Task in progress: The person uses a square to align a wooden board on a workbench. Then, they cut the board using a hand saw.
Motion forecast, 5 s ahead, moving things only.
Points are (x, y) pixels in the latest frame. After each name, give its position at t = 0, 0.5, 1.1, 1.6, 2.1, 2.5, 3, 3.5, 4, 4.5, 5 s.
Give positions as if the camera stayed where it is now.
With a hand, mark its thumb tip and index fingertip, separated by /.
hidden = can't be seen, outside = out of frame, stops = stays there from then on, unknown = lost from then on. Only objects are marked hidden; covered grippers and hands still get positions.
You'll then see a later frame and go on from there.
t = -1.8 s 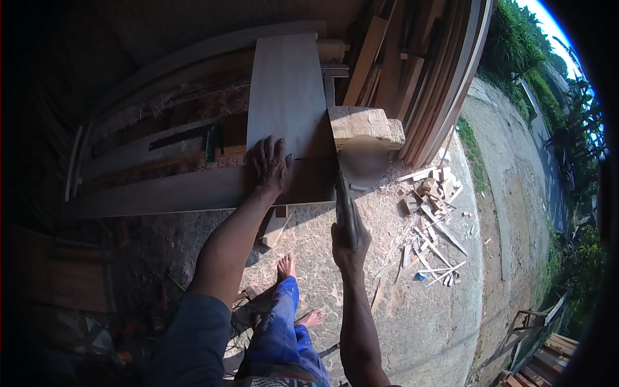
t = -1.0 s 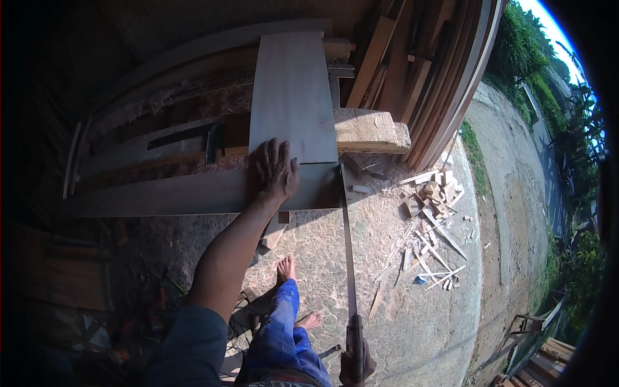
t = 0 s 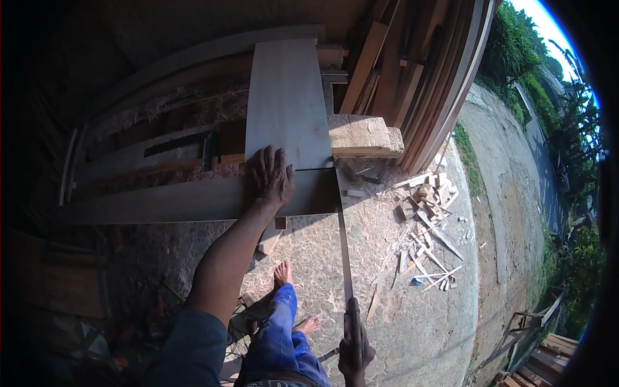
hand saw with wooden handle: (345, 261) (347, 254) (353, 194) (350, 189) (349, 190) (347, 230) (348, 233) (346, 228) (348, 217) (347, 213) (350, 209)
right hand: (348, 332)/(359, 311) (344, 330)/(353, 310) (346, 262)/(360, 238) (344, 255)/(358, 233) (346, 252)/(358, 230) (347, 307)/(356, 284) (347, 308)/(355, 286) (345, 305)/(354, 285) (348, 295)/(357, 272) (346, 291)/(358, 268) (346, 280)/(355, 258)

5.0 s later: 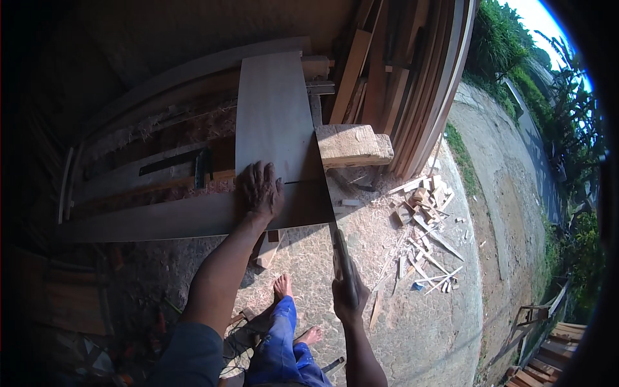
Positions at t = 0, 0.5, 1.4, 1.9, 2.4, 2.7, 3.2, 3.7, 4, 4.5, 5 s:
hand saw with wooden handle: (335, 218) (331, 223) (332, 275) (322, 290) (323, 286) (323, 220) (325, 219) (325, 215) (329, 232) stops
left hand: (278, 182)/(269, 166) (277, 185)/(268, 168) (272, 182)/(264, 166) (264, 176)/(256, 161) (265, 176)/(257, 161) (269, 180)/(262, 164) (272, 184)/(264, 168) (273, 184)/(265, 168) stops
right hand: (337, 288)/(344, 266) (337, 303)/(344, 278) (340, 346)/(345, 324) (330, 355)/(338, 340) (331, 350)/(340, 338) (326, 290)/(339, 266) (329, 289)/(339, 263) (330, 288)/(341, 264) (333, 299)/(344, 276) (333, 300)/(343, 277) (336, 305)/(346, 281)

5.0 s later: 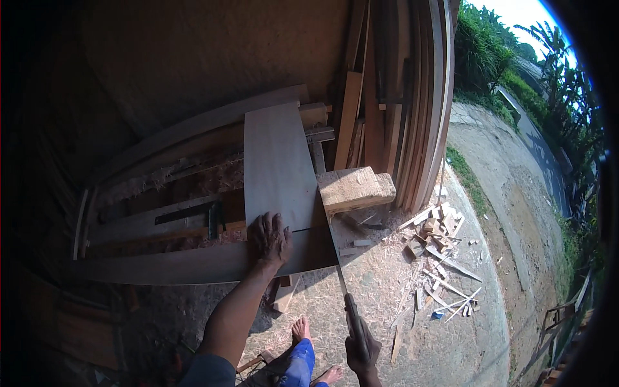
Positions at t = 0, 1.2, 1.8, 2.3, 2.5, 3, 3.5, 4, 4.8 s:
hand saw with wooden handle: (339, 271) (337, 260) (352, 310) (348, 309) (346, 272) (340, 263) (341, 267) (341, 267) (348, 316)
right hand: (351, 342)/(360, 319) (346, 328)/(354, 305) (362, 383)/(364, 357) (361, 381)/(364, 357) (354, 341)/(360, 319) (344, 329)/(356, 307) (341, 330)/(353, 311) (344, 336)/(355, 316) (352, 371)/(361, 349)

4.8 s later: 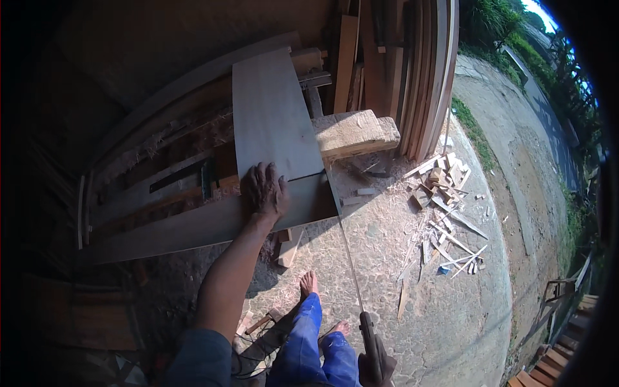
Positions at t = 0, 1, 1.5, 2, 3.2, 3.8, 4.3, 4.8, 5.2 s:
hand saw with wooden handle: (353, 273) (347, 283) (351, 285) (357, 279) (342, 195) (338, 201) (336, 197) (336, 204) (342, 192)
right hand: (358, 333)/(368, 309) (351, 349)/(364, 330) (357, 351)/(366, 334) (374, 359)/(369, 328) (349, 263)/(360, 238) (343, 268)/(354, 244) (345, 270)/(356, 241) (344, 273)/(353, 247) (348, 260)/(359, 236)

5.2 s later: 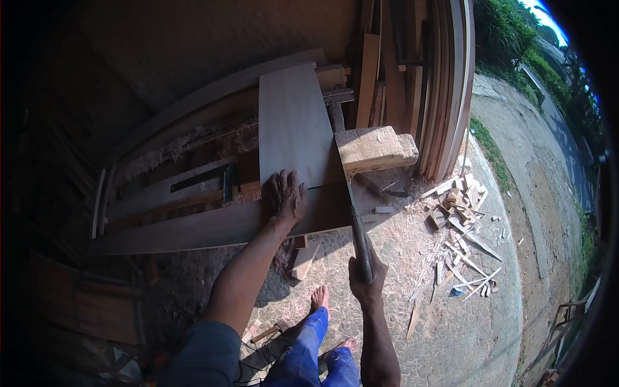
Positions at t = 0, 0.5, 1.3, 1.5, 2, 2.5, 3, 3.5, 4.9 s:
hand saw with wooden handle: (352, 203) (356, 200) (365, 268) (353, 205) (352, 214) (351, 209) (349, 204) (349, 217) (354, 250)
right hand: (356, 271)/(367, 247) (363, 253)/(364, 244) (373, 358)/(377, 325) (359, 272)/(367, 249) (356, 282)/(368, 258) (356, 278)/(368, 251) (352, 270)/(363, 243) (353, 281)/(366, 255) (359, 324)/(372, 302)

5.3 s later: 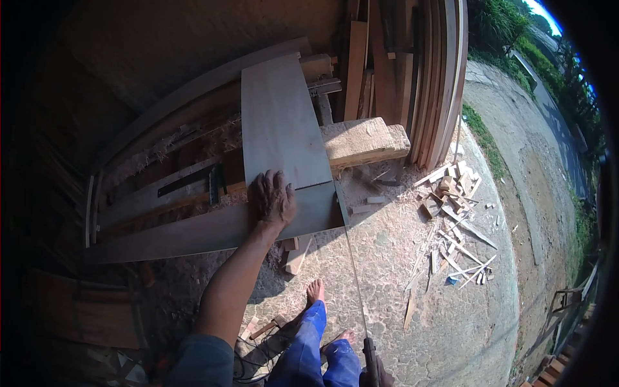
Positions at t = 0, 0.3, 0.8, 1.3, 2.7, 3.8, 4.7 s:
hand saw with wooden handle: (359, 285) (343, 220) (346, 224) (348, 221) (358, 250) (327, 139) (281, 120)
left hand: (292, 186)/(284, 172) (290, 186)/(282, 171) (291, 184)/(282, 170) (293, 186)/(284, 172) (294, 181)/(285, 168) (295, 220)/(291, 198) (281, 255)/(293, 266)
right hand: (367, 371)/(369, 342) (350, 290)/(363, 265) (352, 297)/(362, 273) (354, 297)/(367, 273) (359, 327)/(371, 306) (341, 220)/(351, 187) (302, 169)/(295, 146)

